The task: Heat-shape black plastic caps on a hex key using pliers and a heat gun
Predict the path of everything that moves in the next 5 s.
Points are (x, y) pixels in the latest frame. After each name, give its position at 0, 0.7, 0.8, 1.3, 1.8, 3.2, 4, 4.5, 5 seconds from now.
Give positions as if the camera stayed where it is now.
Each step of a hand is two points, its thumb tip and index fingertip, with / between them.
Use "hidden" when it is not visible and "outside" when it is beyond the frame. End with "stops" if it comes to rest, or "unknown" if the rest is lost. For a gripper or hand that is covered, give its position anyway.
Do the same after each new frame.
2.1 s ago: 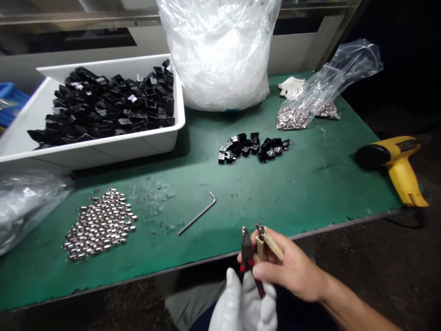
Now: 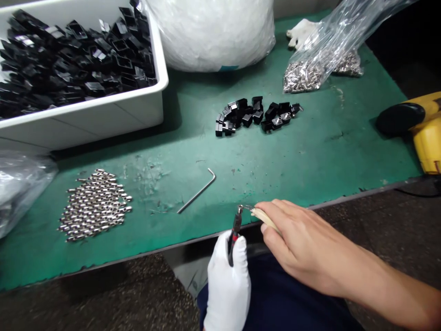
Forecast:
red and black handled pliers: (236, 231) (237, 233) (241, 238) (238, 230) (237, 235) (252, 242) hidden hidden hidden
cream-handled cutters: (264, 218) (259, 216) (258, 211) (261, 218) (265, 220) (282, 217) (255, 176) (99, 51) (243, 165)
small silver metal insert: (240, 209) (242, 210) (247, 215) (238, 209) (244, 213) hidden hidden hidden hidden
left hand: (238, 242)/(231, 232) (238, 244)/(238, 234) (242, 245)/(244, 237) (238, 239)/(248, 245) (237, 244)/(237, 236) (254, 253)/(238, 240) unknown
right hand: (269, 226)/(257, 221) (266, 224)/(261, 226) (266, 220)/(264, 224) (264, 224)/(258, 225) (264, 224)/(255, 220) (273, 228)/(261, 217) (231, 190)/(229, 181) (54, 52)/(77, 53) (230, 171)/(228, 160)

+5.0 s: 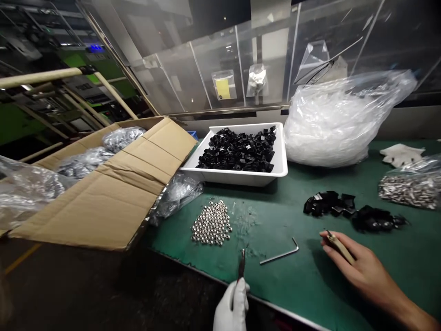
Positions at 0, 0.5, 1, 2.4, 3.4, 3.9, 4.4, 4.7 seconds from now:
red and black handled pliers: hidden (205, 265) (208, 226) (222, 210) (269, 249) (302, 277) (323, 292) (329, 298)
cream-handled cutters: (341, 248) (347, 253) (345, 260) (341, 255) (319, 206) (382, 268) (394, 291) (386, 289)
black plastic cap with metal insert: hidden hidden hidden hidden hidden (349, 260) (368, 287) (370, 294)
right hand: (326, 247)/(322, 235) (333, 254)/(331, 239) (332, 258)/(330, 243) (332, 254)/(327, 239) (314, 208)/(317, 203) (354, 268)/(354, 253) (378, 302)/(369, 279) (377, 305)/(364, 281)

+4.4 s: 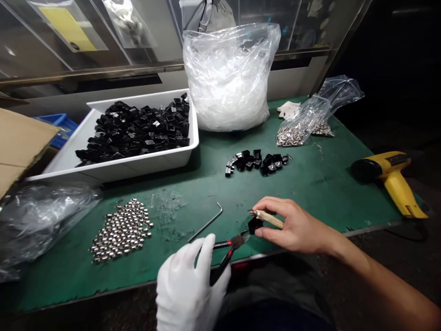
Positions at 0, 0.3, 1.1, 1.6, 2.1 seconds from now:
red and black handled pliers: (231, 246) (234, 249) (239, 258) stops
cream-handled cutters: (269, 219) (266, 219) (260, 219) (258, 219) (256, 216)
black plastic cap with metal insert: (255, 225) (257, 229) (257, 236) stops
left hand: (219, 259)/(214, 235) (220, 258)/(217, 239) (238, 267)/(234, 254) (238, 268)/(235, 258) (243, 263)/(240, 269)
right hand: (261, 232)/(255, 219) (262, 235)/(254, 222) (254, 235)/(252, 231) (251, 236)/(253, 235) (246, 226)/(252, 232)

